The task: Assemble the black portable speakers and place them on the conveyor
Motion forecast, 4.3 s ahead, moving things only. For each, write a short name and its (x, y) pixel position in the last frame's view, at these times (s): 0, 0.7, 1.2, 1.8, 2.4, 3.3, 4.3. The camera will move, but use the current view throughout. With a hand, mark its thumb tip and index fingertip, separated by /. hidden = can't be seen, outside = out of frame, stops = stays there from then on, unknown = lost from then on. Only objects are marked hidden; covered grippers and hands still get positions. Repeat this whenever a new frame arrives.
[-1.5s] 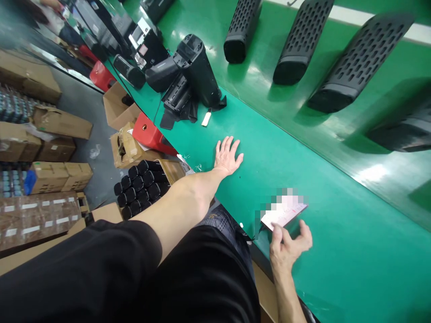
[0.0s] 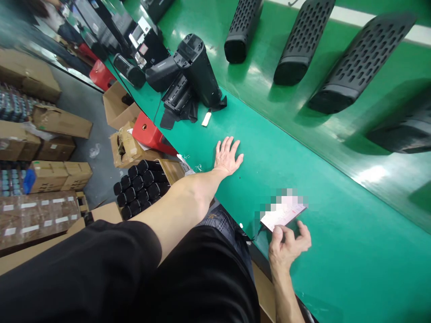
right hand: (275, 227)/(275, 227) (275, 227)/(277, 227) (274, 224)/(277, 220) (275, 225)/(278, 228) (377, 263)/outside (384, 267)/(423, 280) (339, 245)/(370, 252)

